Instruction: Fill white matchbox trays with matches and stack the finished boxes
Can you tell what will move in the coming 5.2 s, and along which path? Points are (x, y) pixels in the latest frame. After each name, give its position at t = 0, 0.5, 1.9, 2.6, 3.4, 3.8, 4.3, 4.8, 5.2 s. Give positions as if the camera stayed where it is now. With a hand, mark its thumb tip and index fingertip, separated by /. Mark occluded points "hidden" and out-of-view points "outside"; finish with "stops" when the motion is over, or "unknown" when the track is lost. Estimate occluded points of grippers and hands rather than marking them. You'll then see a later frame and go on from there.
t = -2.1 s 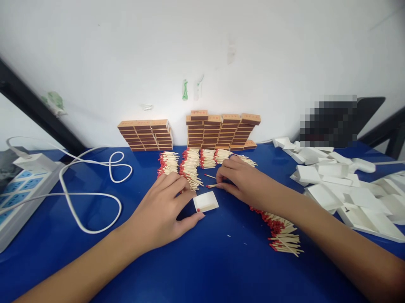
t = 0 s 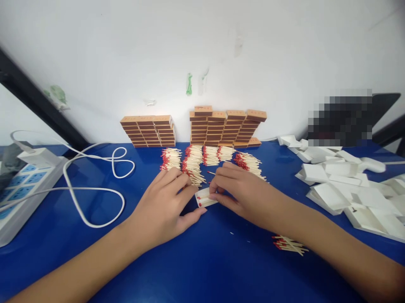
red-tipped match: hidden hidden hidden hidden hidden (224, 165) (225, 165) (223, 169) (205, 198)
right hand: (212, 192)/(216, 198) (218, 179)/(222, 181) (229, 159)/(230, 159) (225, 166)/(228, 169) (217, 176)/(219, 179) (228, 165)/(225, 161) (228, 164)/(227, 161) (225, 167)/(228, 170) (208, 190)/(210, 196)

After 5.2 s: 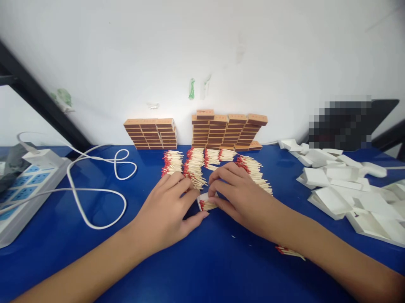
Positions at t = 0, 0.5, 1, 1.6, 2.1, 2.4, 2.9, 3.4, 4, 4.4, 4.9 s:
red-tipped matches: (211, 167) (212, 168) (210, 171) (213, 187) hidden hidden hidden hidden hidden hidden hidden
red-tipped matches: hidden hidden hidden hidden hidden hidden (213, 170) (217, 183) (218, 186) (208, 201) hidden
right hand: (210, 193)/(211, 199) (217, 172)/(218, 171) (214, 171)/(215, 171) (217, 183)/(223, 187) (217, 175)/(218, 176) (216, 173)/(216, 171) (217, 169)/(218, 172) (222, 176)/(226, 182) (222, 184)/(227, 189) (214, 195)/(217, 200) (214, 181)/(216, 185)

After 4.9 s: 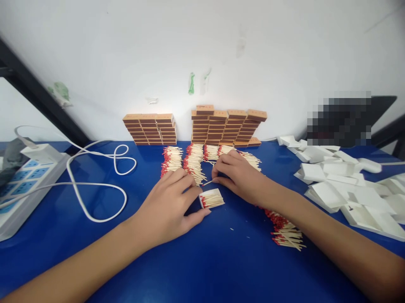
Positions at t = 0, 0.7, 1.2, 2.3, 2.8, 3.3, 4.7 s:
red-tipped match: (208, 183) (215, 177) (215, 183) hidden hidden hidden hidden
red-tipped match: hidden hidden (213, 173) (215, 174) (216, 173) (207, 195) hidden
right hand: (213, 176)/(214, 180) (218, 171)/(219, 173) (219, 178)/(224, 183) (220, 172)/(224, 177) (222, 171)/(227, 176) (213, 186)/(215, 192) (217, 166)/(221, 170)

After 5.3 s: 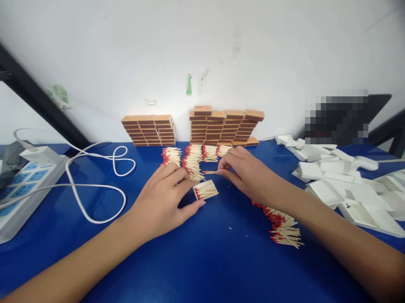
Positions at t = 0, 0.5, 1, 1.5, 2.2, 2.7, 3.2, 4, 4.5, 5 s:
white matchbox tray: (206, 190) (205, 190) (211, 197) (209, 195) (207, 196) (207, 196) (208, 196) (211, 200) stops
red-tipped match: (209, 173) (205, 187) hidden hidden hidden hidden hidden hidden hidden hidden
red-tipped matches: hidden hidden hidden (213, 168) (207, 189) (206, 194) hidden hidden hidden hidden
red-tipped matches: hidden hidden hidden hidden hidden hidden hidden (211, 161) (215, 164) (215, 170)
left hand: (203, 198)/(198, 187) (202, 198)/(197, 188) (207, 205)/(202, 193) (205, 202)/(199, 192) (205, 203)/(199, 192) (205, 204)/(199, 192) (205, 204)/(199, 193) (208, 209)/(201, 197) stops
right hand: (218, 168)/(223, 173) (211, 183)/(218, 189) (216, 165)/(217, 164) (218, 166)/(221, 171) (212, 185)/(217, 189) (212, 188)/(214, 192) (213, 185)/(216, 189) (217, 157)/(220, 164) (220, 162)/(224, 168) (218, 168)/(224, 172)

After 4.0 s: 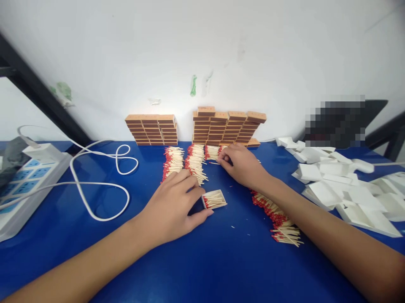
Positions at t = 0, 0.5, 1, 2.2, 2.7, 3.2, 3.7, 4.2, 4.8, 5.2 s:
red-tipped matches: (214, 162) (218, 165) (218, 170) hidden hidden hidden hidden hidden hidden hidden
red-tipped matches: hidden hidden hidden (219, 168) (217, 177) (218, 178) (214, 183) (210, 196) hidden hidden
right hand: (220, 158)/(223, 164) (222, 163)/(227, 168) (221, 168)/(227, 173) (220, 166)/(223, 170) (221, 175)/(224, 178) (222, 178)/(228, 180) (219, 181)/(225, 186) (218, 195)/(221, 199) (218, 196)/(215, 201) (219, 198)/(219, 202)

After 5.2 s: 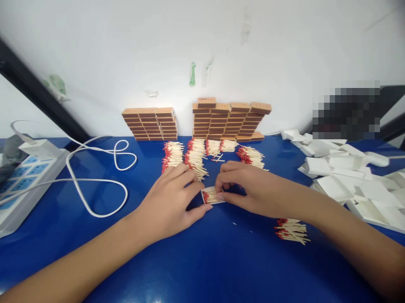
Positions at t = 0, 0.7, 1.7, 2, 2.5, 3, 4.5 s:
red-tipped match: hidden (216, 160) (217, 168) (211, 191) hidden hidden hidden
right hand: (219, 194)/(220, 199) (223, 161)/(223, 161) (221, 166)/(226, 170) (215, 187)/(218, 190) (219, 160)/(220, 158) (220, 161)/(224, 163) (216, 175)/(221, 180)

